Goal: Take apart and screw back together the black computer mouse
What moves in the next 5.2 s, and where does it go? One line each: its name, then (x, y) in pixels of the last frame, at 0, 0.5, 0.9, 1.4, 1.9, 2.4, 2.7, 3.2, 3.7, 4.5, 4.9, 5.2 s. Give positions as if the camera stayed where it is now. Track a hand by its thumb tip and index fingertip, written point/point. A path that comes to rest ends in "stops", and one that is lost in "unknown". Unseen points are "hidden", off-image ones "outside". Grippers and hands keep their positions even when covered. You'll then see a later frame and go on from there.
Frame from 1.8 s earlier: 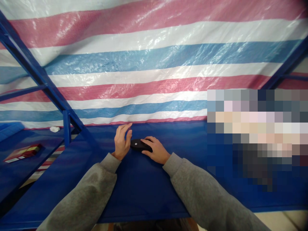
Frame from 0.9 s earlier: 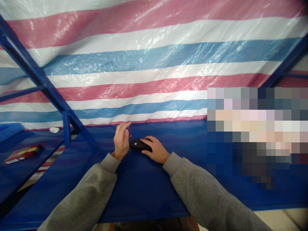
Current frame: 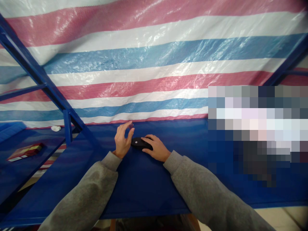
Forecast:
small screwdriver: (131, 128) (131, 132) (131, 132) (131, 132) (131, 132) (131, 132) (131, 133) (131, 134) (130, 135) (131, 135) (131, 131) (131, 134)
left hand: (133, 130)/(131, 123) (127, 130)/(130, 124) (128, 130)/(130, 124) (132, 131)/(131, 125) (132, 130)/(131, 125) (128, 130)/(130, 124) (132, 131)/(131, 125) (129, 131)/(130, 125) (126, 131)/(130, 125) (129, 131)/(130, 126) (132, 131)/(131, 127) (128, 132)/(132, 126)

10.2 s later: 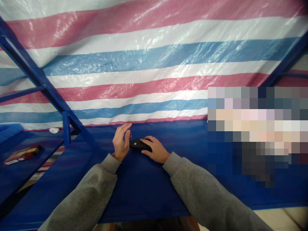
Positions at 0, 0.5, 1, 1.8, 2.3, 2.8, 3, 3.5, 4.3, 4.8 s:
small screwdriver: (130, 135) hidden hidden (130, 134) (130, 132) (129, 131) (129, 131) (128, 131) (128, 132) (124, 129)
left hand: (128, 132)/(131, 126) (134, 132)/(130, 127) (131, 131)/(131, 125) (127, 132)/(129, 125) (133, 131)/(128, 126) (129, 131)/(128, 127) (132, 131)/(126, 128) (126, 130)/(123, 127) (127, 130)/(129, 125) (123, 122)/(129, 123)

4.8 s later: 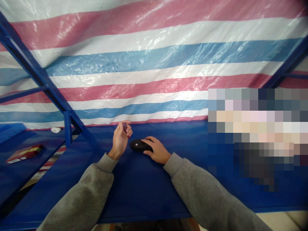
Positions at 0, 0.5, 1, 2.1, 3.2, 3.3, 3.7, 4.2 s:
small screwdriver: (125, 129) (125, 129) (128, 133) (127, 146) (125, 158) stops
left hand: (123, 123)/(129, 123) (126, 125)/(128, 125) (128, 126)/(130, 126) (129, 136)/(126, 129) (134, 141)/(135, 139) (134, 141)/(136, 139) (135, 143)/(137, 139) (137, 152)/(138, 140)

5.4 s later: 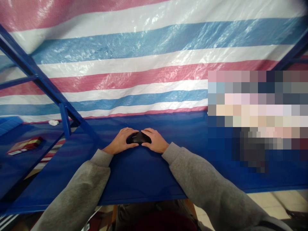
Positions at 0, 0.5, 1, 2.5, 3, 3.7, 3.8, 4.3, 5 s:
black mouse top shell: (139, 137) (138, 138) (138, 138) (137, 131) (138, 131) (138, 127) stops
brown and green mouse circuit board: hidden hidden hidden (141, 141) (141, 142) (140, 134) (140, 132) stops
left hand: (138, 145)/(138, 132) (138, 146)/(139, 133) (138, 146)/(139, 133) (132, 131)/(134, 125) (132, 130)/(133, 125) (133, 132)/(134, 126) (136, 137)/(137, 128) stops
right hand: (142, 144)/(140, 131) (142, 145)/(140, 132) (142, 144)/(140, 132) (147, 134)/(145, 127) (142, 141)/(144, 138) (143, 136)/(143, 132) (143, 135)/(143, 131) (144, 135)/(141, 127) (144, 135)/(141, 127)

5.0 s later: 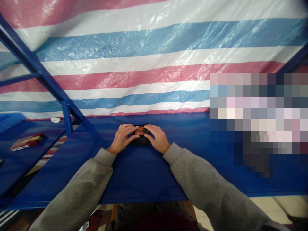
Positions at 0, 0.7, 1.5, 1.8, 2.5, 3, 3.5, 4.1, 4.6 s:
left hand: (138, 137)/(139, 127) (137, 136)/(139, 129) (138, 136)/(139, 135) (138, 136)/(138, 137) (136, 132)/(138, 127) (137, 134)/(140, 130) (137, 134)/(139, 133) (139, 136)/(141, 127) (139, 138)/(141, 126)
right hand: (146, 134)/(143, 127) (146, 134)/(142, 126) (145, 134)/(143, 129) (145, 134)/(144, 130) (144, 137)/(143, 125) (144, 135)/(143, 130) (142, 138)/(144, 134) (145, 135)/(143, 127) (144, 136)/(143, 129)

